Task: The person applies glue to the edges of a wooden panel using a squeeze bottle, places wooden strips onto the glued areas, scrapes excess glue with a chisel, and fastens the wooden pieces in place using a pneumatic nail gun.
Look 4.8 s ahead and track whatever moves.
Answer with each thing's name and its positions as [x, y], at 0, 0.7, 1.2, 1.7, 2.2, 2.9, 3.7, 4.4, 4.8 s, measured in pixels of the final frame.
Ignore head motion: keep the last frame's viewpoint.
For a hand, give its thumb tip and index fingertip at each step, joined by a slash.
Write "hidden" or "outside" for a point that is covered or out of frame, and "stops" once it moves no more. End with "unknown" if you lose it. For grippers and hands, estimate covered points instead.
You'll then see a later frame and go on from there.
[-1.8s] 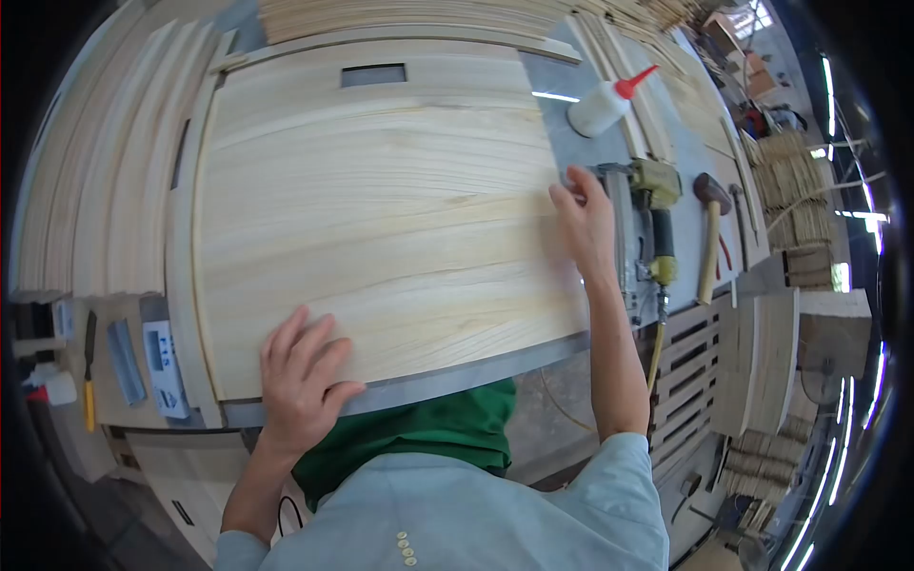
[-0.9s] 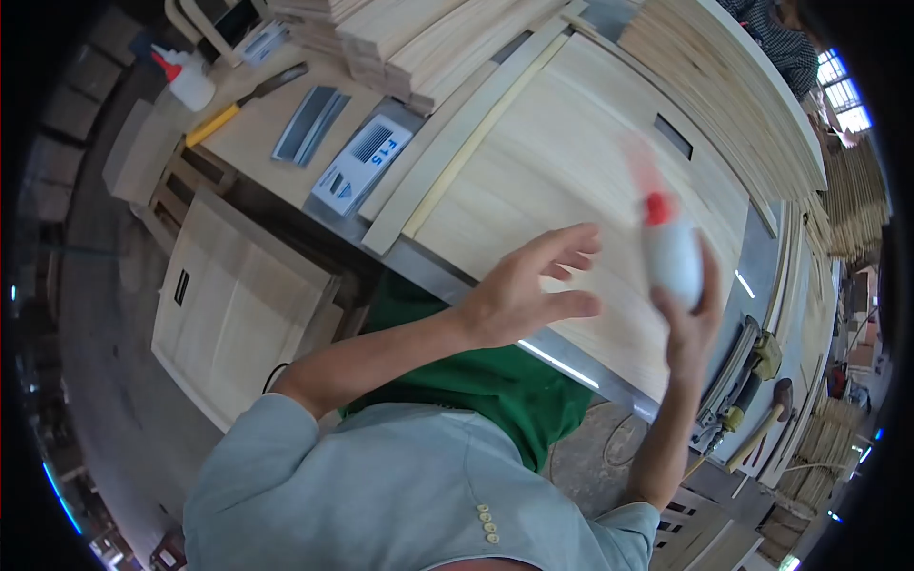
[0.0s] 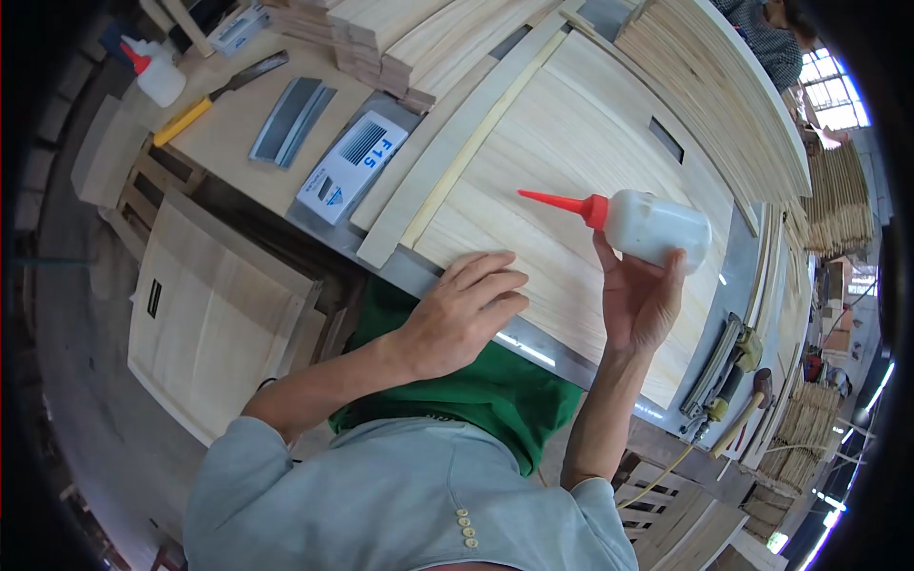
large white glue bottle with red nozzle: [650, 228] [578, 225] [581, 228] [579, 234] [618, 268] [576, 223] [557, 221] [555, 228] [568, 205]
left hand: [499, 323]/[521, 297] [581, 252]/[563, 194] [583, 268]/[562, 195] [585, 266]/[570, 201] [635, 311]/[615, 234] [502, 314]/[514, 302] stops
right hand: [686, 252]/[664, 207] [732, 243]/[729, 239] [727, 229]/[732, 231] [723, 232]/[738, 231] [663, 313]/[628, 262] [599, 233]/[587, 191] [563, 234]/[568, 195] [560, 247]/[568, 206] [572, 214]/[580, 182]

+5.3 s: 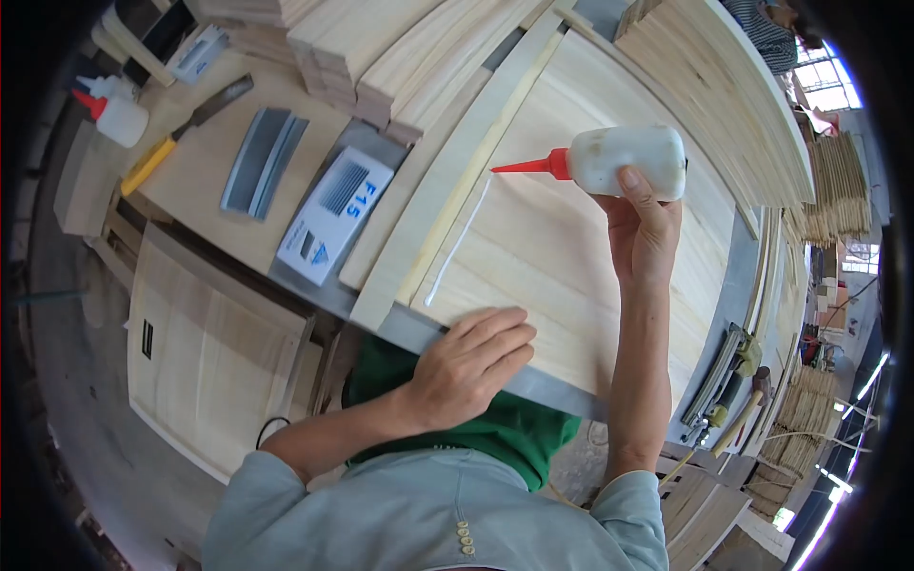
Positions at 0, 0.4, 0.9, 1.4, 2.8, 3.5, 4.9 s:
large white glue bottle with red nozzle: [620, 161] [643, 89] [660, 56] [662, 36] [783, 239] [781, 284] [733, 432]
right hand: [628, 167]/[630, 136] [646, 89]/[650, 73] [656, 55]/[663, 44] [652, 30]/[662, 28] [782, 230]/[789, 231] [782, 274]/[785, 273] [736, 431]/[740, 422]

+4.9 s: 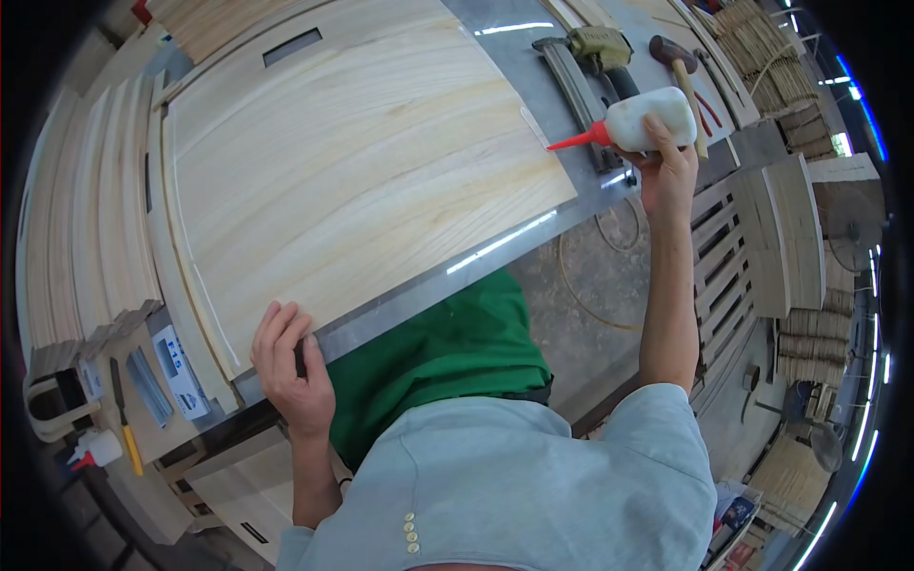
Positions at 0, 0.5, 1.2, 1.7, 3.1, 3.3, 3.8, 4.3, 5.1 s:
large white glue bottle with red nozzle: [644, 123] [672, 183] [264, 302] [525, 199] outside [539, 12] outside stops
pale wooden strip: hidden hidden hidden hidden hidden hidden hidden [129, 196] [171, 148]
left hand: [305, 339]/[304, 321] [289, 339]/[285, 314] [226, 292]/[219, 253] [222, 296]/[217, 252] [143, 392]/[127, 378] [117, 357]/[103, 343] [139, 240]/[129, 228] [131, 238]/[127, 238] [160, 318]/[145, 291]
right hand: [651, 118]/[650, 104] [691, 192]/[677, 163] [263, 322]/[268, 262] [530, 218]/[531, 176] [554, 1]/outside outside [565, 144]/[552, 112] [564, 209]/[558, 189] [564, 214]/[558, 189]

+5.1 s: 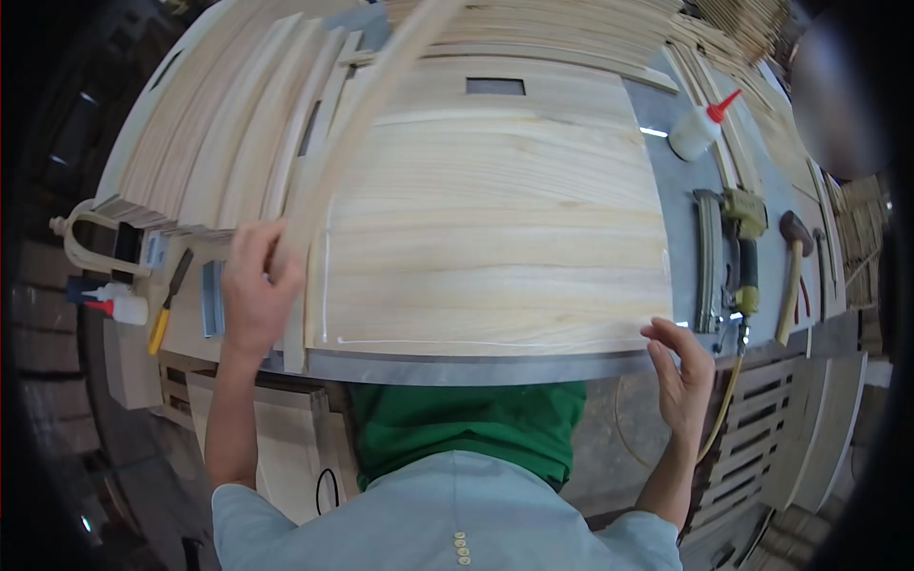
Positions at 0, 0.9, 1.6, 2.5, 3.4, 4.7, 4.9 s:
olive pneumatic nail gun: [735, 236] [737, 232] [739, 234] [741, 234] [740, 234] [393, 10] [380, 21]
pale wooden strip: [357, 121] [468, 191] stops
pale wooden strip: hidden hidden [404, 126] [323, 214] [329, 212] [351, 200] [347, 201]
left hand: [281, 259]/[280, 228] [484, 171]/[472, 164] [435, 110]/[422, 92] [341, 158]/[324, 140] [340, 154]/[327, 142] [352, 110]/[345, 95] [348, 115]/[343, 95]
right hand: [651, 345]/[656, 323] [746, 270]/[756, 255] [749, 271]/[761, 255] [749, 272]/[762, 255] [748, 272]/[761, 256] [368, 16]/[384, 17] [355, 29]/[372, 31]

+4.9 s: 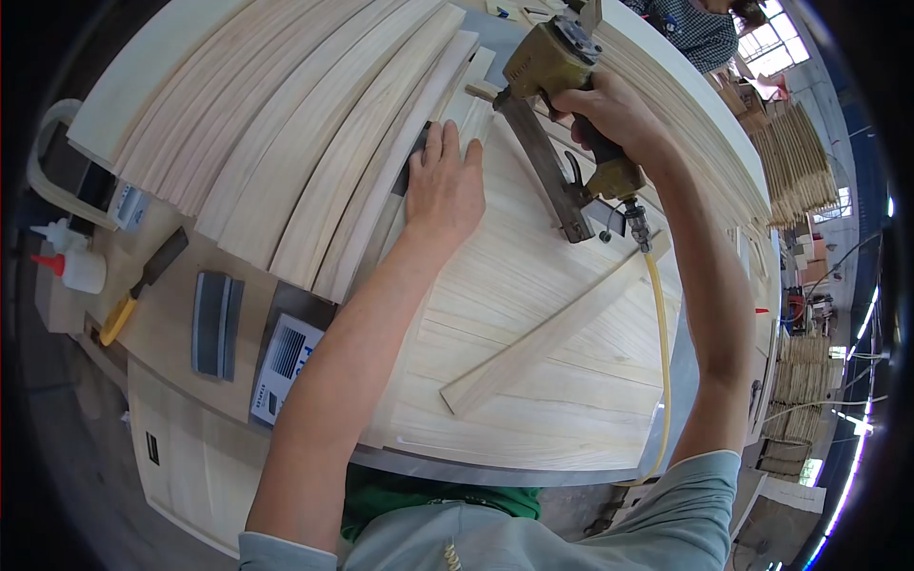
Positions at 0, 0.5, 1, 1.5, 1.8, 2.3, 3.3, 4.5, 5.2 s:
olive pneumatic nail gun: [557, 86] [547, 86] [668, 218] [560, 461] [532, 479] [611, 474] [614, 472] [492, 481] [444, 479]
pale wooden strip: [426, 271] [422, 267] [418, 264] [413, 278] [421, 254] [413, 236] [404, 255] [412, 289] [401, 291]
right hand: [557, 99]/[563, 108] [547, 98]/[552, 107] [674, 241]/[667, 237] [563, 499]/[571, 476] [534, 517]/[541, 496] [604, 502]/[605, 491] [603, 501]/[604, 491] [497, 525]/[502, 493] [450, 521]/[462, 496]

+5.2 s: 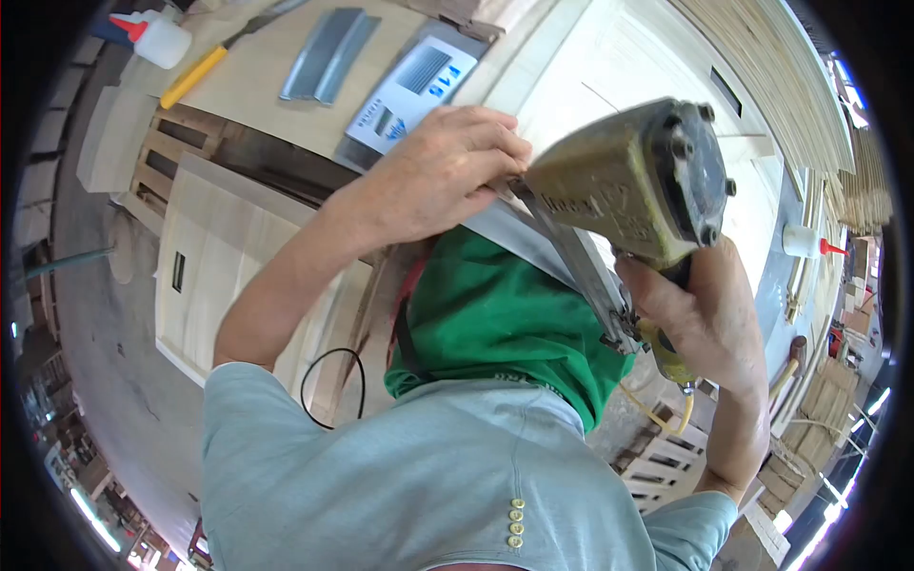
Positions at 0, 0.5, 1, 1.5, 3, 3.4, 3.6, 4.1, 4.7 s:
olive pneumatic nail gun: [628, 200] [760, 270] [765, 278] [760, 279] stops
yellow-handled chisel: [228, 44] [228, 44] [230, 44] outside outside outside outside [670, 1] [671, 0]
left hand: [490, 188]/[517, 170] [326, 65]/[332, 37] [193, 78]/[195, 56] outside [667, 6]/[674, 3] [668, 10]/[673, 6] [670, 10]/[675, 6] stops
right hand: [627, 272]/[635, 247] [753, 308]/[755, 291] [761, 303]/[757, 308] [759, 303]/[757, 302] [755, 311]/[760, 306] [753, 316]/[758, 313] stops

